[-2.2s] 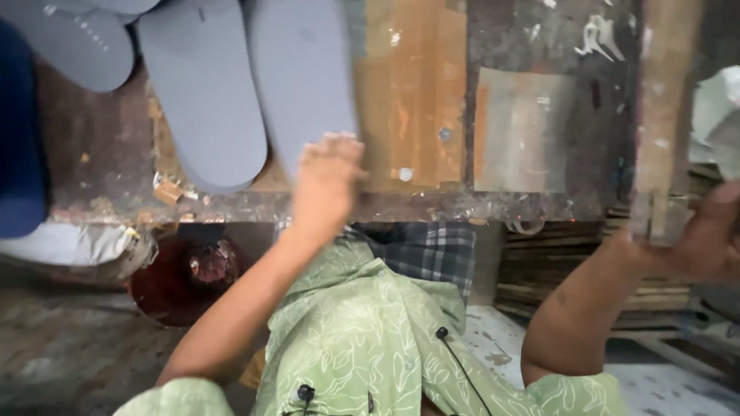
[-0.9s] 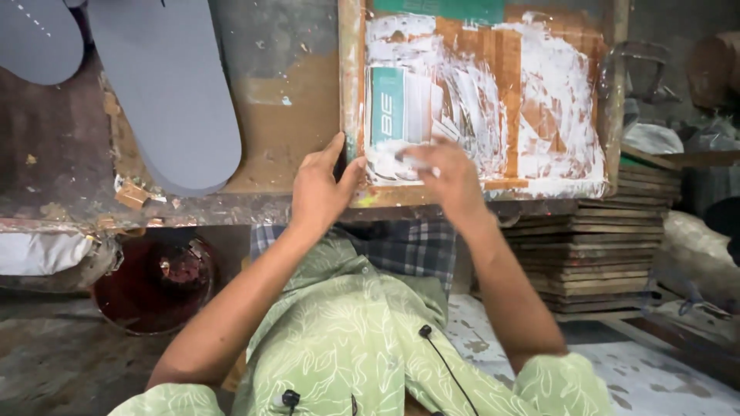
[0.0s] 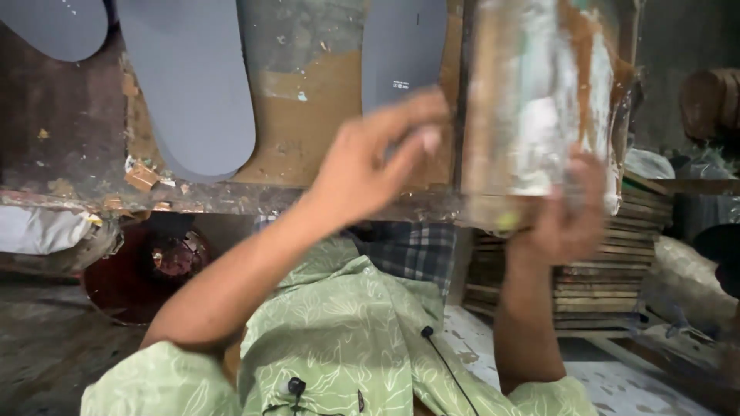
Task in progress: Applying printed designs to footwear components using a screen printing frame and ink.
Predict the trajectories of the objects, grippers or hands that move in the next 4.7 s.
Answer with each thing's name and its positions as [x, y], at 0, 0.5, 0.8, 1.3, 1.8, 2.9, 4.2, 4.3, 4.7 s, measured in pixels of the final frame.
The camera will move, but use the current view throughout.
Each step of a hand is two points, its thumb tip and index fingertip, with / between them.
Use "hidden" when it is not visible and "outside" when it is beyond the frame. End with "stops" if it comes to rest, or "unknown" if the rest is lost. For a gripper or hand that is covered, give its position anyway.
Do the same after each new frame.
wooden screen printing frame: [546, 104] [654, 101] [656, 114] [626, 145] [630, 168] [499, 102] [646, 92] [638, 105] [633, 141]
small ink-covered squeegee: [543, 139] [703, 167] [695, 158] [679, 143] [690, 159] [411, 120] hidden hidden [688, 143]
grey sandal sole: [405, 64] [367, 30] hidden hidden hidden hidden hidden hidden hidden
grey sandal sole: [187, 69] [187, 69] [187, 69] [375, 76] [414, 96] hidden hidden hidden hidden
grey sandal sole: hidden hidden hidden [195, 83] [195, 83] [195, 83] [195, 83] [187, 71] [346, 87]
left hand: [428, 139]/[433, 103] [325, 0]/[322, 12] [237, 55]/[169, 5] [416, 181]/[403, 129] [445, 233]/[439, 175] [373, 167]/[357, 133] [172, 48]/outside [266, 147]/[208, 98] [385, 193]/[380, 149]
right hand: [562, 182]/[574, 162] [696, 234]/[688, 244] [675, 228]/[668, 236] [690, 208]/[672, 232] [706, 206]/[707, 188] [425, 141]/[413, 119] [682, 206]/[685, 205] [675, 203]/[674, 207] [695, 207]/[677, 226]

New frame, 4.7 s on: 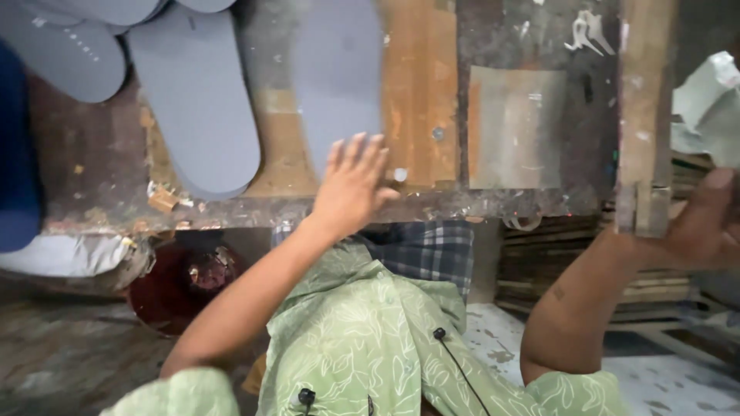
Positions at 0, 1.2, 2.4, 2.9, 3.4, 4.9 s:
wooden screen printing frame: [645, 110] [488, 90] hidden hidden hidden [494, 79]
small ink-covered squeegee: [708, 106] [411, 145] hidden hidden hidden [416, 70]
grey sandal sole: [339, 81] hidden [383, 57] [76, 35] stops
grey sandal sole: [194, 92] [194, 92] [194, 92] [194, 92] [368, 66] hidden
left hand: [382, 184]/[375, 140] [365, 147]/[355, 128] [347, 53]/[333, 50] [172, 95]/[100, 60] [417, 172]/[404, 124] [375, 158]/[353, 124]
right hand: [719, 177]/[701, 200] [432, 163]/[424, 152] unknown

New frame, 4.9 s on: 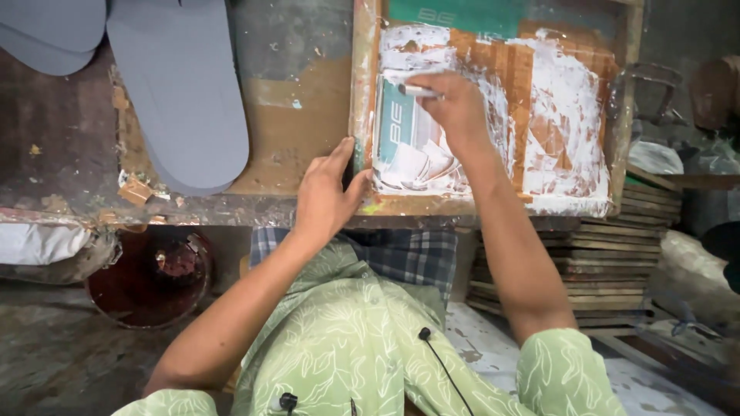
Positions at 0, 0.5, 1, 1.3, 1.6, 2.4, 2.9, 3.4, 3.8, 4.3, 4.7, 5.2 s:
wooden screen printing frame: [491, 104] [508, 96] [659, 125] [658, 121] [664, 113] [668, 175] [508, 112] [482, 108] [485, 109] [491, 105] [514, 110] [631, 123]
small ink-covered squeegee: [414, 87] [453, 155] [727, 182] [720, 188] [722, 179] [724, 162] [487, 144] [425, 137] [417, 163] [402, 122] [457, 154] [690, 179]
grey sandal sole: hidden [367, 61] [402, 78] hidden hidden hidden hidden hidden hidden hidden hidden hidden
grey sandal sole: [179, 81] [179, 81] [179, 81] [179, 81] [179, 81] [404, 83] [373, 71] [373, 71] [373, 71] [373, 71] [373, 71] [403, 76]
left hand: [369, 173]/[348, 137] [399, 170]/[397, 128] [373, 76]/[367, 71] unknown
right hand: [420, 106]/[409, 85] [469, 184]/[464, 164] [712, 236]/outside [698, 236]/[721, 211] [677, 222]/[701, 227] [720, 226]/[696, 247] [494, 156]/[500, 130] [450, 155]/[433, 133] [433, 174]/[422, 168] [422, 144]/[404, 129] [472, 191]/[469, 171] [687, 232]/[710, 215]

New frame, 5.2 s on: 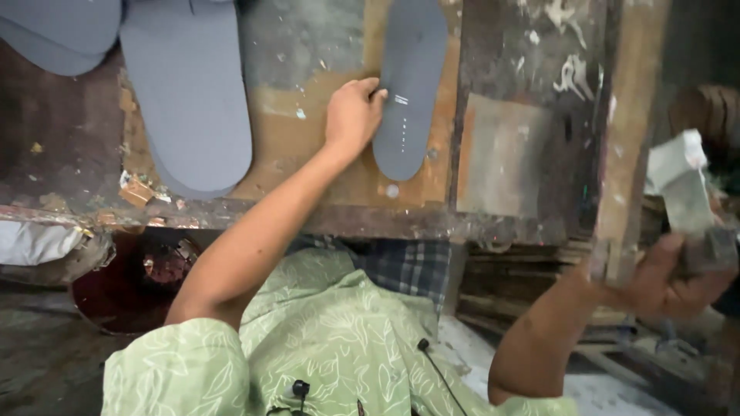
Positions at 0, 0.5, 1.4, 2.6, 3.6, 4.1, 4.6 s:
wooden screen printing frame: [627, 133] [645, 126] [667, 187] [500, 111] [577, 125] [657, 124] [647, 139]
small ink-covered squeegee: [684, 187] [687, 163] [724, 185] [423, 130] [618, 154] [656, 152] [687, 151]
grey sandal sole: [188, 90] [188, 90] [414, 98] hidden [409, 86] hidden hidden
grey sandal sole: hidden hidden [197, 90] [197, 90] [197, 90] [197, 90] [256, 82]
right hand: [682, 239]/[705, 222] [702, 226]/[676, 251] [715, 239]/[685, 244] [443, 147]/[434, 126] [620, 203]/[639, 183] [689, 245]/[699, 223] [666, 201]/[676, 205]

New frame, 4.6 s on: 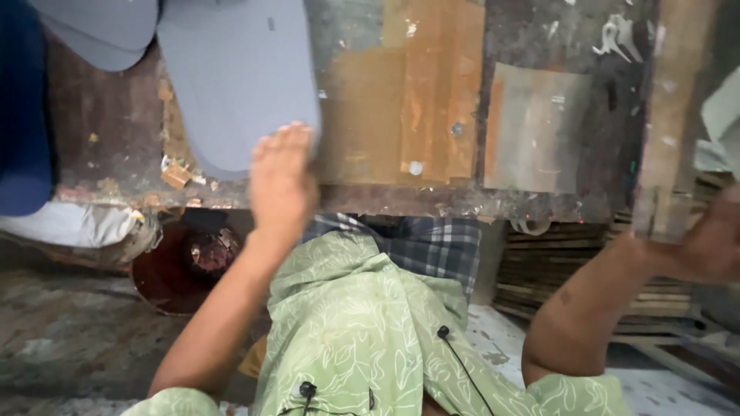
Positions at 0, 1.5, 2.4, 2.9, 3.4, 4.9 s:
wooden screen printing frame: [676, 116] [514, 92] [592, 92] [672, 91] [688, 156] [519, 101]
small ink-covered squeegee: [723, 127] [431, 90] [643, 119] hidden hidden [435, 131]
grey sandal sole: [260, 69] hidden [417, 59] [320, 7] hidden hidden
grey sandal sole: [191, 98] [191, 98] [191, 98] [191, 98] [292, 71] hidden
left hand: [308, 159]/[310, 129] [388, 160]/[372, 128] [400, 59]/[389, 40] outside [302, 154]/[302, 121] [401, 163]/[376, 127]
right hand: [697, 183]/[708, 188] [444, 107]/[433, 91] [642, 176]/[671, 147] [691, 223]/[687, 224] [634, 214]/[612, 216] [455, 145]/[445, 127]

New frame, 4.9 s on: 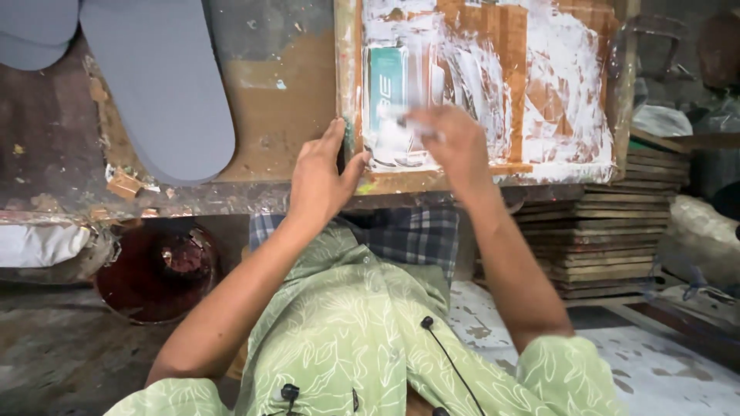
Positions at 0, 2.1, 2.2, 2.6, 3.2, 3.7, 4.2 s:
wooden screen printing frame: [483, 83] hidden hidden [645, 139] [498, 87] [485, 76] [479, 70]
small ink-covered squeegee: [399, 119] hidden hidden [714, 120] [442, 123] [399, 67] [391, 160]
grey sandal sole: [160, 79] [179, 73] [233, 63] [392, 54] [342, 47] hidden hidden
left hand: [365, 155]/[336, 118] [248, 154]/[242, 125] [301, 160]/[295, 125] [446, 148]/[433, 86] [381, 148]/[366, 101] [359, 165]/[349, 137] [359, 165]/[345, 131]

